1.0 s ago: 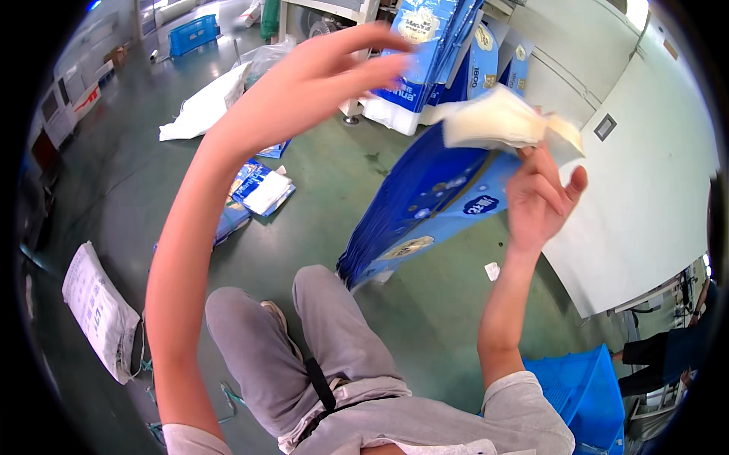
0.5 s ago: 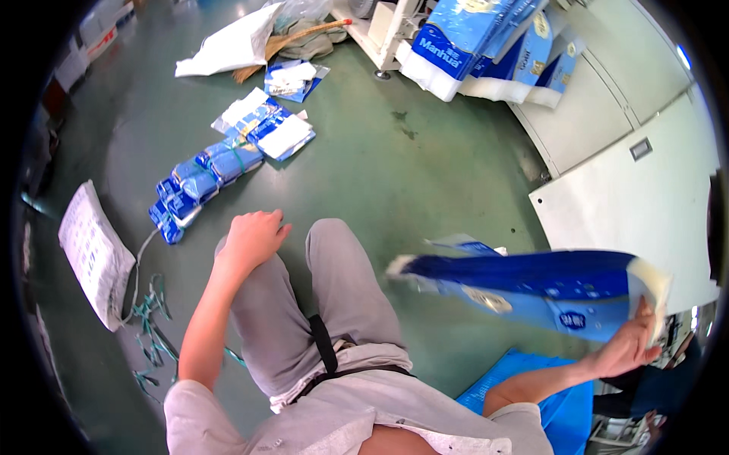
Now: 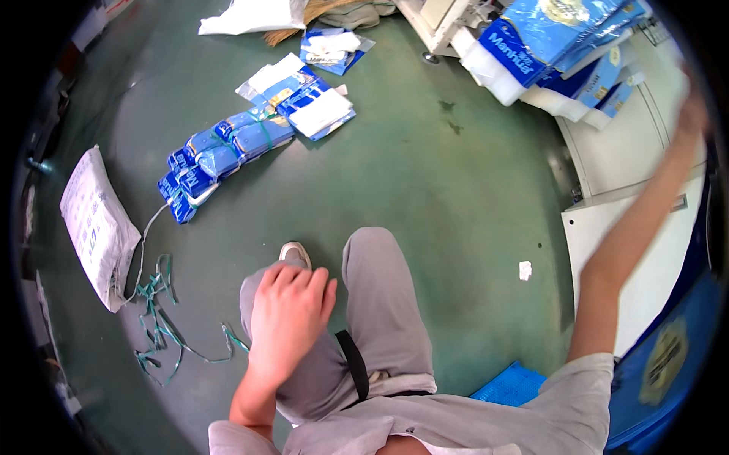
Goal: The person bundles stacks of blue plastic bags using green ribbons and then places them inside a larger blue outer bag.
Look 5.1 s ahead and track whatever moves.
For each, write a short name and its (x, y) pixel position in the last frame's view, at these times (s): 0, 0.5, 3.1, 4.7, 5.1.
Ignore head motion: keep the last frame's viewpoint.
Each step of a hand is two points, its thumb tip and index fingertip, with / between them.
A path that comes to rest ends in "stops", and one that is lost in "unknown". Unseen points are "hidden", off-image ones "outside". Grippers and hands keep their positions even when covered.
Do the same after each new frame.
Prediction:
stack of long blue plastic bags with white ends: (672, 347) (372, 221) (551, 226) hidden (395, 209)
left hand: (327, 285)/(318, 283) (303, 329)/(300, 317) (391, 244)/(394, 228) (320, 309)/(311, 314) (311, 339)/(308, 340)
right hand: (677, 88)/(678, 82) (400, 358)/(400, 348) (693, 183)/(688, 178) (584, 128)/(597, 127) (413, 342)/(414, 330)

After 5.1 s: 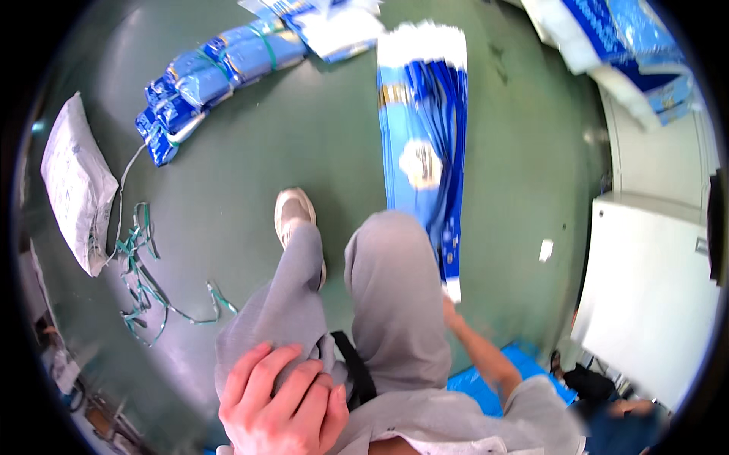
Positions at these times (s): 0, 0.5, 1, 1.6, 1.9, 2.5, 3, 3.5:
stack of long blue plastic bags with white ends: (426, 154) (436, 201) (650, 271) hidden hidden hidden hidden hidden
left hand: (331, 382)/(326, 382) (345, 303)/(321, 319) (292, 400)/(293, 370) (98, 281)/(119, 275) unknown
right hand: (423, 308)/(425, 295) (480, 352)/(479, 335) unknown

